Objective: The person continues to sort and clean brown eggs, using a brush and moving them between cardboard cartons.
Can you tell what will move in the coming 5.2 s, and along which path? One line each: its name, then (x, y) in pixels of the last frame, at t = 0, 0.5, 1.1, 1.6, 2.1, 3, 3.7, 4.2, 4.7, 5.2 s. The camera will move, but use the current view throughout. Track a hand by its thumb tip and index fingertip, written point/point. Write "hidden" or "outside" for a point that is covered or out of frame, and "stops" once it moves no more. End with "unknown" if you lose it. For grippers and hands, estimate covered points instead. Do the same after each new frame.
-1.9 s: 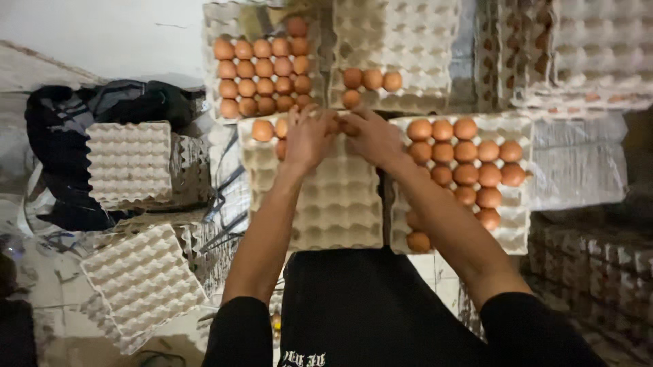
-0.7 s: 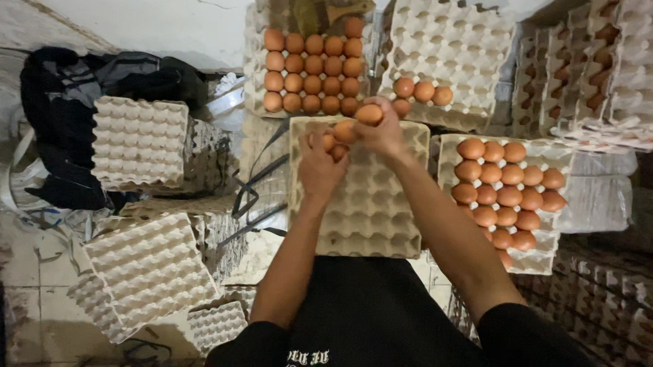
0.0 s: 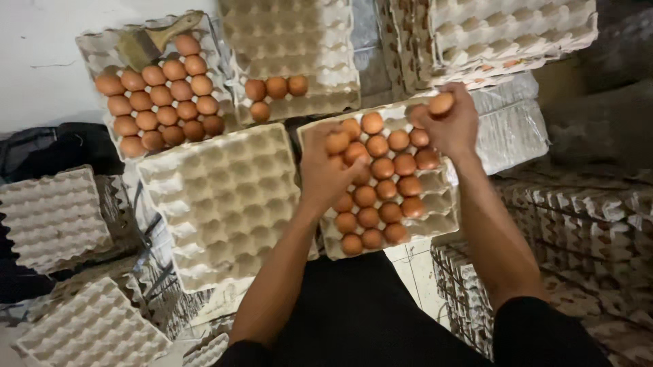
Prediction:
empty cardboard egg tray: (227, 207) (227, 207) (227, 207) (227, 207) (227, 207) (235, 207) (237, 207) (219, 213) (230, 216) (518, 167)
wooden-handled brush: hidden hidden (445, 157) (445, 157) (445, 157) (374, 218) (337, 155) (340, 186) (344, 228) (511, 255)
pair of brown eggs: (345, 147) (403, 103) (425, 228) hidden hidden hidden hidden hidden hidden hidden
handful of brown eggs: (433, 108) (436, 160) (437, 202) (435, 197) (435, 197) (435, 197) hidden hidden hidden hidden
left hand: (367, 163)/(338, 132) (405, 129)/(414, 100) (429, 248)/(429, 219) (459, 247)/(480, 228) (401, 244)/(402, 234) (199, 257)/(163, 251) (197, 253)/(176, 245) (183, 260)/(166, 251) (194, 268)/(172, 252) (346, 271)/(351, 240)
right hand: (421, 125)/(440, 98) (450, 168)/(442, 154) (433, 213)/(441, 193) (479, 224)/(488, 215) (464, 183)/(468, 178) (384, 187)/(386, 159) (328, 176)/(323, 155) (307, 186)/(307, 187) (328, 245)/(341, 235) (533, 233)/(520, 227)

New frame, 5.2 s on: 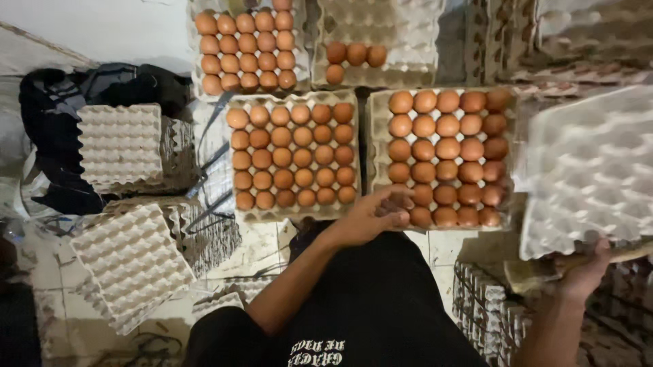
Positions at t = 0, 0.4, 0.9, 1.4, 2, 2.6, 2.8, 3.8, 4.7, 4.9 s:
empty cardboard egg tray: (600, 171) (563, 170) (549, 165) stops
wooden-handled brush: (566, 265) (525, 234) (554, 250) (514, 260) (300, 164) (250, 155) (236, 187) (293, 175) (344, 129) (348, 105)
left hand: (406, 224)/(414, 199) (393, 221)/(391, 204) (249, 166)/(248, 172) (233, 127)/(230, 121) (227, 130)/(221, 123) (236, 201)/(234, 195) (235, 200)/(235, 194) (231, 194)/(227, 185) (282, 190)/(279, 180) (282, 181)/(279, 175)
right hand: (597, 246)/(581, 240) (544, 217)/(542, 227) (550, 231)/(563, 234) (532, 241)/(557, 214) (289, 178)/(292, 168) (234, 154)/(231, 137) (210, 175)/(203, 157) (286, 188)/(288, 178) (333, 134)/(333, 122) (331, 130)/(342, 117)

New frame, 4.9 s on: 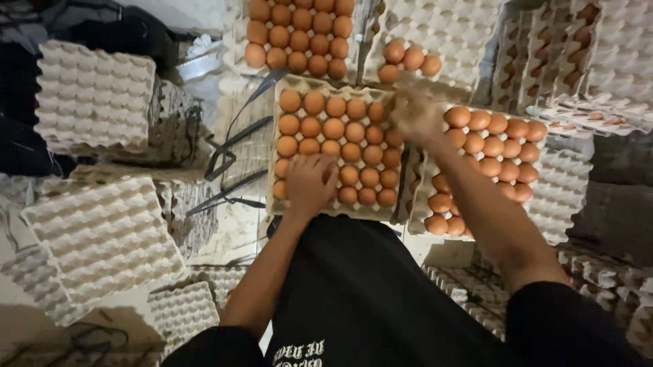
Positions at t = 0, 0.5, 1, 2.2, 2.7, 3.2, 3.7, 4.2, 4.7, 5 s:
wooden-handled brush: (408, 104) (431, 162) (403, 185) (424, 141) (493, 118) (431, 121) (406, 183) (373, 202) (358, 171) (300, 203)
single brown egg: (377, 111) (380, 106) (355, 137) (376, 121) (403, 112) (397, 100) (384, 105) (372, 110) stops
left hand: (341, 173)/(336, 165) (392, 115)/(392, 102) (352, 133)/(354, 114) (386, 130)/(388, 121) (412, 109)/(414, 94) (414, 105)/(409, 93) (395, 114)/(399, 102) (268, 182)/(264, 179) (261, 201)/(258, 194) (256, 205)/(253, 199)
right hand: (387, 126)/(398, 115) (410, 173)/(421, 166) (391, 168)/(397, 176) (415, 155)/(410, 140) (469, 116)/(479, 102) (410, 136)/(420, 124) (395, 178)/(397, 165) (361, 207)/(367, 205) (370, 191)/(362, 181) (322, 211)/(299, 200)

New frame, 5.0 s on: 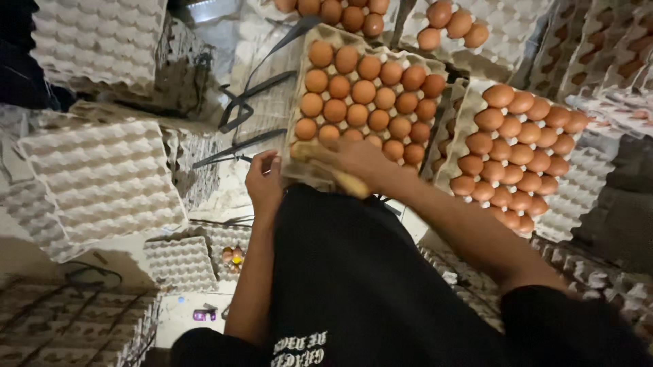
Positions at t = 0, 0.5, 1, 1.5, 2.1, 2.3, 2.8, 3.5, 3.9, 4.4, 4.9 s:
wooden-handled brush: (329, 167) (301, 162) (313, 162) (345, 185) (412, 198) (435, 193) (442, 140) (546, 196) (615, 220) (630, 221) (598, 214)
cardboard tray full of brown eggs: (365, 110) (365, 110) (365, 110) (365, 110) (365, 110) (365, 110) (366, 123) (450, 151) (536, 177) (557, 175) (527, 171)
left hand: (279, 164)/(276, 158) (265, 157)/(264, 149) (266, 150)/(267, 142) (268, 142)/(269, 135) (272, 139)/(272, 132) (276, 134)/(276, 129) (308, 102)/(300, 105) (398, 163)/(369, 128) (503, 189)/(486, 158) (524, 191)/(495, 163) (469, 155)/(468, 161)
right hand: (351, 178)/(328, 165) (301, 169)/(288, 155) (310, 169)/(294, 153) (348, 192)/(327, 188) (401, 208)/(392, 195) (418, 191)/(419, 181) (417, 159)/(425, 154) (522, 180)/(520, 181) (596, 209)/(600, 200) (611, 207)/(615, 196) (586, 205)/(581, 192)

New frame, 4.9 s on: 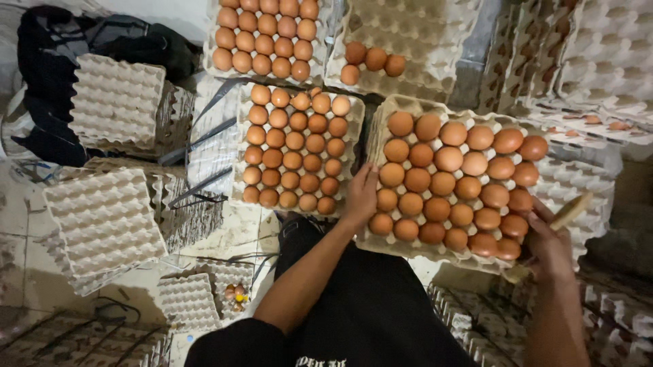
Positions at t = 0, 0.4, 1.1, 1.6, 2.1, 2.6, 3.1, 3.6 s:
empty cardboard egg tray: (569, 204) (569, 204) (548, 209) (561, 221) (585, 248) (469, 193) (469, 185) (469, 185)
wooden-handled brush: (551, 229) (547, 229) (523, 261) (528, 271) (587, 339) (564, 253) (427, 226) (304, 202)
left hand: (376, 172)/(382, 179) (374, 174)/(375, 175) (378, 169)/(373, 169) (376, 172)/(371, 179) (371, 183)/(368, 172) (396, 198)/(392, 172) (347, 185)/(347, 171) (217, 193)/(219, 187)
right hand: (533, 219)/(532, 206) (529, 221)/(527, 214) (525, 243)/(512, 253) (547, 256)/(530, 266) (586, 330)/(577, 310) (537, 247)/(544, 238) (532, 274)/(544, 244) (299, 210)/(284, 199)

